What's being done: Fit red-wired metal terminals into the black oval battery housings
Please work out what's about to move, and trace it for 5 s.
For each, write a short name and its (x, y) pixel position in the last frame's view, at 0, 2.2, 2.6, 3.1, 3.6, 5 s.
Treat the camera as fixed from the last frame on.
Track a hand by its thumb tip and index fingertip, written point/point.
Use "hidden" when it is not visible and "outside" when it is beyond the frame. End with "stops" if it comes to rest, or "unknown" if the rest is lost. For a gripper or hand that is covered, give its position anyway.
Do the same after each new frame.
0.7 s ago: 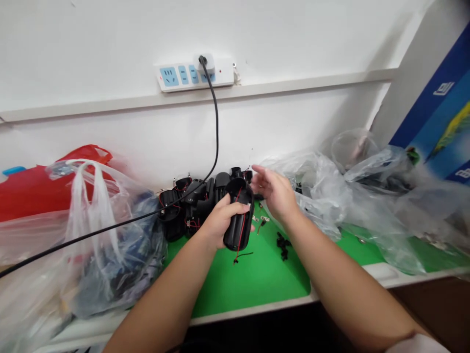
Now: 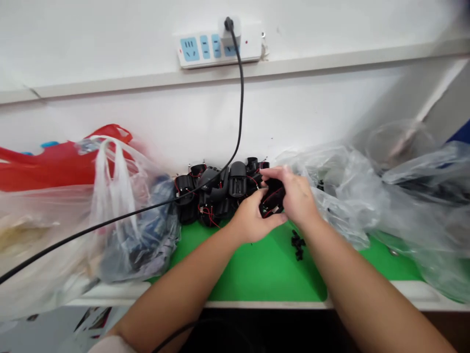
black oval battery housing: (237, 179) (265, 258) outside (229, 188) (218, 189) (231, 202)
left hand: (288, 219)/(278, 194) outside (221, 301)/(253, 278) (241, 185)/(242, 180) (222, 180)/(224, 179) (241, 195)/(240, 192)
right hand: (285, 166)/(260, 175) (288, 287)/(318, 278) (304, 332)/(316, 326) (287, 165)/(267, 160) (253, 213)/(246, 207) (307, 230)/(296, 229)

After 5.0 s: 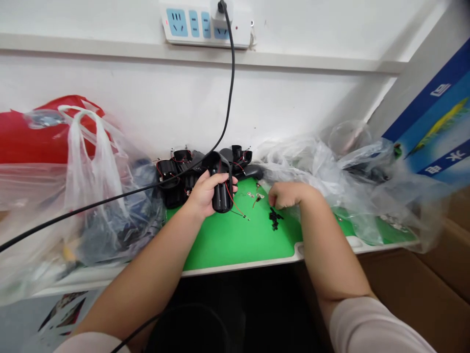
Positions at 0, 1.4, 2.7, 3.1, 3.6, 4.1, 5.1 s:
black oval battery housing: (220, 182) (224, 185) (224, 188) (225, 187) (226, 188) (221, 187) (229, 193)
left hand: (229, 176)/(227, 175) (233, 180)/(230, 178) (234, 181)/(225, 172) (234, 181)/(224, 162) (235, 183)/(226, 163) (230, 181)/(220, 162) (240, 190)/(235, 179)
right hand: (282, 207)/(273, 208) (257, 204)/(267, 206) (242, 180)/(239, 176) (239, 183)/(238, 178) (238, 185)/(240, 182) (231, 189)/(230, 196) (247, 172)/(239, 174)

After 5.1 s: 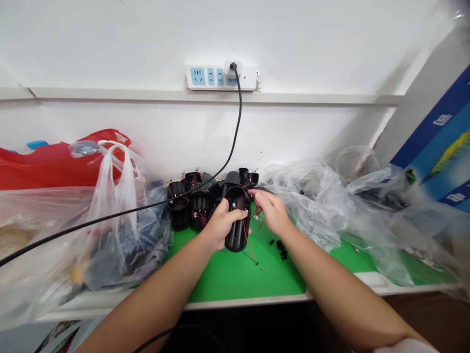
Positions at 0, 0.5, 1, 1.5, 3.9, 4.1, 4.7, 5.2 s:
black oval battery housing: (237, 217) (254, 219) (254, 215) (262, 230) hidden hidden hidden hidden
black oval battery housing: (231, 180) (231, 180) (231, 180) (231, 180) (249, 181) (240, 188) (228, 184) (229, 187)
left hand: (248, 214)/(243, 202) (266, 238)/(261, 220) (267, 227)/(263, 221) (269, 248)/(263, 219) (254, 183)/(259, 178) (245, 184)/(244, 179) (238, 183)/(237, 178) (236, 183)/(232, 179)
right hand: (255, 196)/(247, 197) (260, 189)/(245, 200) (268, 191)/(245, 196) (283, 178)/(255, 189) (262, 185)/(247, 190) (258, 184)/(244, 189) (242, 216)/(245, 213) (248, 212)/(252, 219)

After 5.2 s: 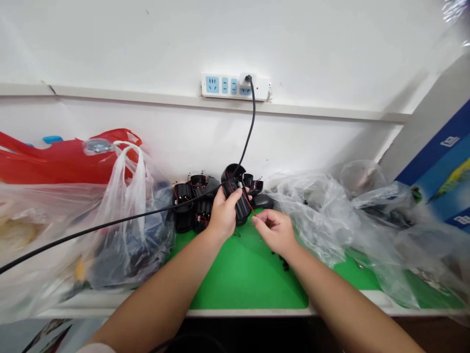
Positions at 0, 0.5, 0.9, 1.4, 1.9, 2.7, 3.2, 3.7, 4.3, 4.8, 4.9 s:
black oval battery housing: (236, 193) (238, 200) (245, 205) (247, 211) (246, 211) (251, 210) (249, 210) (247, 213) (252, 217) stops
small black plastic piece: hidden hidden hidden hidden (267, 220) (267, 211) (269, 205) (270, 206) (267, 208) (264, 211) (264, 211)
left hand: (244, 189)/(239, 185) (246, 192)/(240, 190) (253, 198)/(252, 199) (255, 203)/(256, 206) (254, 202)/(255, 206) (257, 204)/(261, 202) (255, 202)/(259, 203) (255, 204)/(258, 205) (262, 210)/(252, 202) stops
right hand: (254, 219)/(257, 227) (252, 233)/(258, 238) (270, 231)/(277, 237) (278, 253)/(274, 253) (267, 225)/(267, 222) (265, 217)/(264, 216) (272, 210)/(266, 202) (273, 209)/(267, 201) (269, 211)/(266, 205) (266, 213)/(264, 209) (266, 213)/(264, 210)

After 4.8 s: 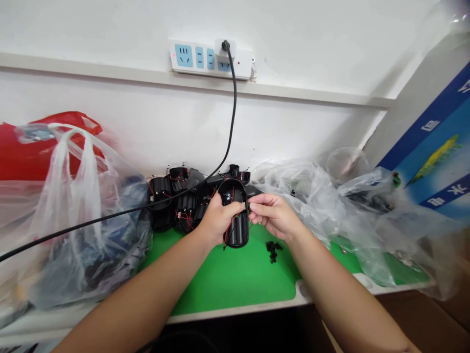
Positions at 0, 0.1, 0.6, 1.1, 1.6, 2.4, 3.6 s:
right hand: (251, 207)/(249, 203) (251, 207)/(249, 203) (251, 206)/(248, 202) (250, 207)/(248, 204) (251, 207)/(249, 203) (242, 211)/(238, 216) (246, 207)/(239, 214)

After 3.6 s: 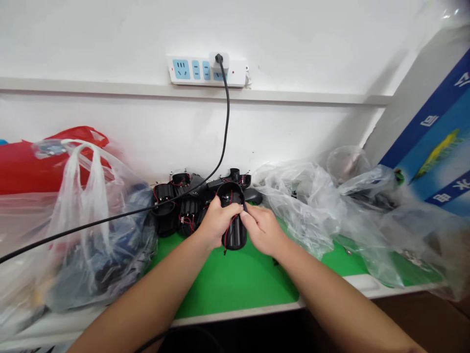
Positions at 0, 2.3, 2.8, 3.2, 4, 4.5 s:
black oval battery housing: hidden (217, 186) (233, 144) (234, 185) (245, 202) (222, 191)
right hand: (245, 209)/(239, 216) (220, 164)/(231, 176) (252, 133)/(248, 150) (259, 146)/(250, 170) (254, 174)/(250, 189) (260, 213)/(249, 204)

